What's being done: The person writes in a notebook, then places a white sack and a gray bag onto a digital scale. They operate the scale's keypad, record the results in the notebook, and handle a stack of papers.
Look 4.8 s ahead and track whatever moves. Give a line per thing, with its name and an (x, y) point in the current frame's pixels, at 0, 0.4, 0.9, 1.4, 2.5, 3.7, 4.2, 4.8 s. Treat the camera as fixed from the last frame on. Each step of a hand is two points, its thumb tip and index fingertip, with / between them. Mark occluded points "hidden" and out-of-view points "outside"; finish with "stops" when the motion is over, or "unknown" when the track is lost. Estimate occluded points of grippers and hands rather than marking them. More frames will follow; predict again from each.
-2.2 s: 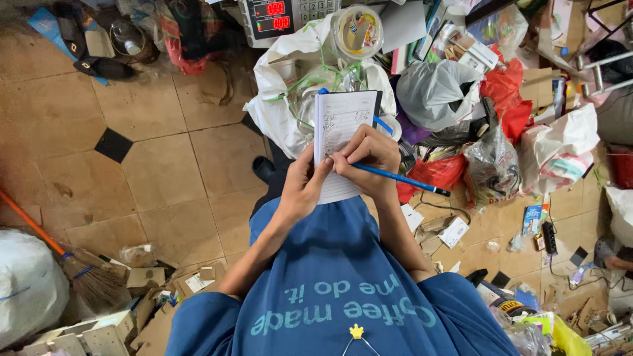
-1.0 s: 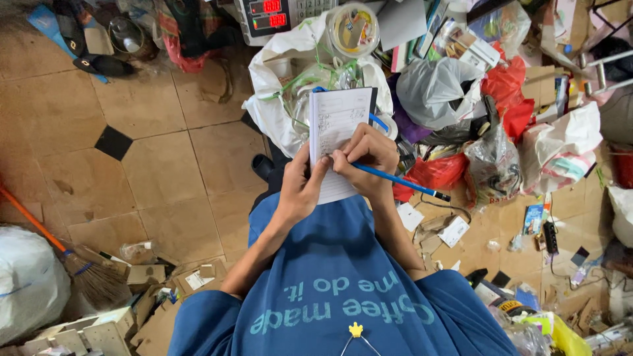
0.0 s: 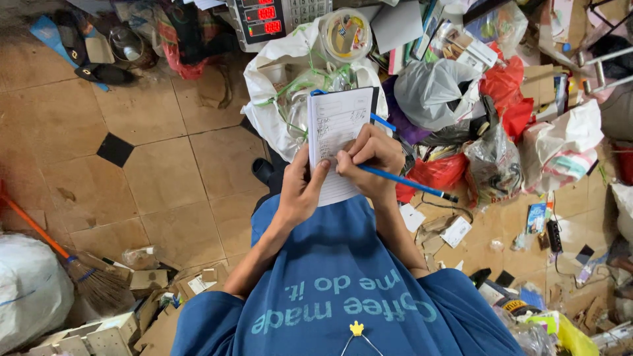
black pocket notebook: (338, 136) (339, 136) (334, 143) (282, 140) (265, 142) (289, 140) (294, 142) (293, 142)
blue pencil: (401, 180) (400, 186) (408, 171) (353, 157) (339, 180) (371, 174) (372, 178) (376, 173)
left hand: (326, 162)/(329, 147) (327, 161)/(328, 148) (335, 163)/(325, 143) (289, 153)/(271, 130) (280, 156)/(255, 124) (306, 155)/(279, 125) (311, 157)/(285, 128) (310, 156)/(285, 128)
right hand: (339, 152)/(358, 162) (340, 149)/(358, 161) (365, 146)/(383, 155) (327, 126)/(327, 117) (285, 149)/(302, 157) (318, 141)/(336, 154) (316, 146)/(336, 159) (321, 142)/(340, 156)

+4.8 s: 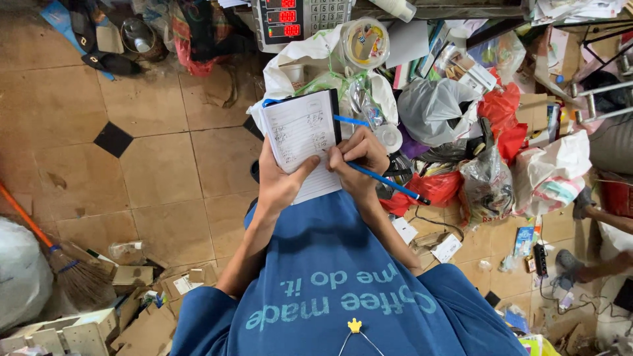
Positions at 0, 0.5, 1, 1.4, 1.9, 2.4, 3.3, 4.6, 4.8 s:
black pocket notebook: (304, 143) (300, 143) (299, 143) (299, 142) (300, 142) (296, 142) (252, 128) (380, 122) (396, 117)
blue pencil: (383, 179) (377, 181) (380, 179) (377, 176) (380, 177) (383, 177) (296, 192) (477, 178) (483, 177)
left hand: (318, 158)/(296, 129) (314, 157)/(292, 124) (314, 157)/(290, 123) (314, 154)/(292, 127) (315, 157)/(291, 123) (309, 156)/(287, 122) (266, 144)/(249, 123) (347, 115)/(367, 103) (358, 120)/(378, 108)
right hand: (332, 145)/(350, 159) (326, 144)/(344, 158) (330, 144)/(348, 158) (329, 140)/(345, 155) (335, 140)/(351, 156) (342, 143)/(356, 154) (273, 153)/(301, 158) (444, 137)/(469, 143) (452, 144)/(479, 146)

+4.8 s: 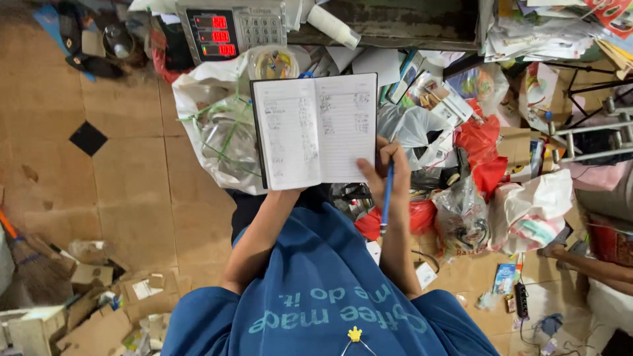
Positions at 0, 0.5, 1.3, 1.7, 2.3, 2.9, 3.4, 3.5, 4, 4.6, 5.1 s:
black pocket notebook: (316, 132) (310, 131) (244, 120) (237, 115) (223, 117) (248, 123) (308, 132) (311, 133) (298, 133) (241, 134) (239, 141)
blue pencil: (387, 195) (322, 195) (305, 177) (251, 200) (282, 183) (288, 201) (341, 194) (351, 195) (362, 193) (244, 219) (226, 138)
left hand: (290, 133)/(311, 123) (283, 140)/(318, 123) (246, 129)/(278, 117) (252, 133)/(282, 127) (230, 129)/(270, 112) (239, 164)/(282, 121) (310, 139)/(336, 129) (310, 141)/(335, 129) (298, 153)/(321, 137) (256, 170)/(280, 149) (250, 154)/(271, 146)
right hand: (359, 160)/(384, 163) (294, 181)/(329, 157) (288, 142)/(314, 144) (230, 171)/(270, 168) (263, 146)/(291, 152) (253, 190)/(302, 162) (317, 163)/(352, 163) (329, 159)/(361, 163) (343, 162)/(361, 162) (210, 198)/(246, 183) (247, 139)/(219, 114)

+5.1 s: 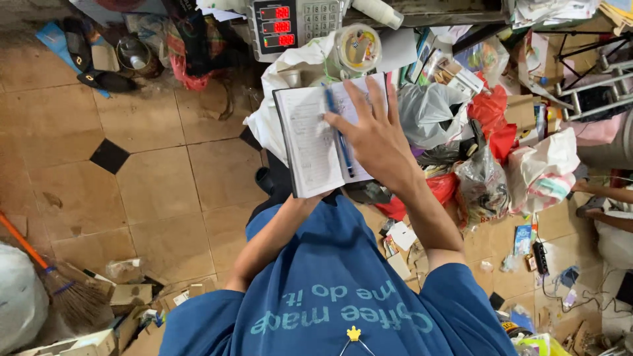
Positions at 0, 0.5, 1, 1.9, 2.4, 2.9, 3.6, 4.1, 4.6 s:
black pocket notebook: (334, 133) (329, 123) (420, 107) outside outside stops
white sack of plastic containers: (302, 77) (302, 77) (302, 77) (302, 77) (302, 77) (350, 109) (338, 186) (321, 203) (191, 231)
left hand: (309, 147)/(325, 137) (323, 130)/(329, 116) (391, 117)/(375, 104) (461, 99)/(458, 83) (459, 133)/(464, 130) (349, 150)/(349, 138) (337, 225)/(337, 221) (333, 258)/(317, 243) (211, 238)/(198, 237)
right hand: (359, 130)/(334, 109) (365, 152)/(373, 118) (403, 150)/(415, 127) (411, 24)/(414, 23) (401, 124)/(400, 125) (376, 91)/(376, 71) (356, 192)/(361, 184) (328, 233)/(325, 221) (202, 225)/(196, 215)

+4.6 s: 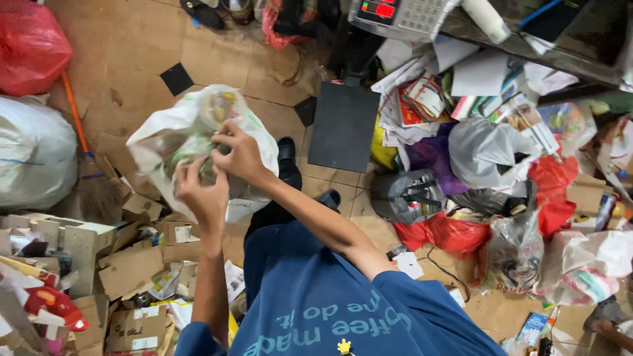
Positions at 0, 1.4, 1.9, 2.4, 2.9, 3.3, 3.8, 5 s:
white sack of plastic containers: (203, 153) (261, 45) (284, 64) (293, 50) (297, 63) stops
left hand: (217, 166)/(206, 158) (271, 29)/(267, 9) (290, 58)/(290, 36) (322, 67)/(325, 49) (373, 50)/(353, 33) (372, 80)/(365, 32) (365, 85)/(367, 36) (343, 167)/(358, 147)
right hand: (214, 151)/(213, 140) (306, 138)/(309, 130) (316, 153)/(318, 147) (338, 138)/(349, 126) (418, 84)/(451, 52) (413, 82)/(445, 40) (417, 82)/(450, 42) (367, 207)/(395, 205)

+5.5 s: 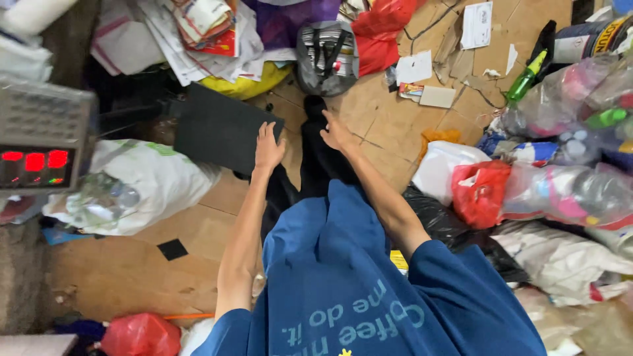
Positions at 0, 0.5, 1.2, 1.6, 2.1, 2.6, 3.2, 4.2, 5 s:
gray bag with black handles: (327, 57) (327, 57) (346, 46) (350, 42) (349, 44) (347, 83) (310, 114) (206, 193) (210, 172)
left hand: (284, 137)/(272, 117) (338, 97)/(334, 90) (348, 82)/(349, 65) (350, 88)/(348, 82) (352, 92)/(353, 87) (364, 114)/(365, 108) (344, 159)/(341, 152) (245, 200)/(242, 194) (244, 177)/(232, 170)
right hand: (322, 131)/(324, 109) (345, 62)/(338, 36) (363, 83)/(357, 75) (366, 65)/(352, 53) (355, 96)/(351, 87) (363, 110)/(367, 107) (343, 151)/(351, 144) (240, 200)/(242, 195) (248, 165)/(247, 157)

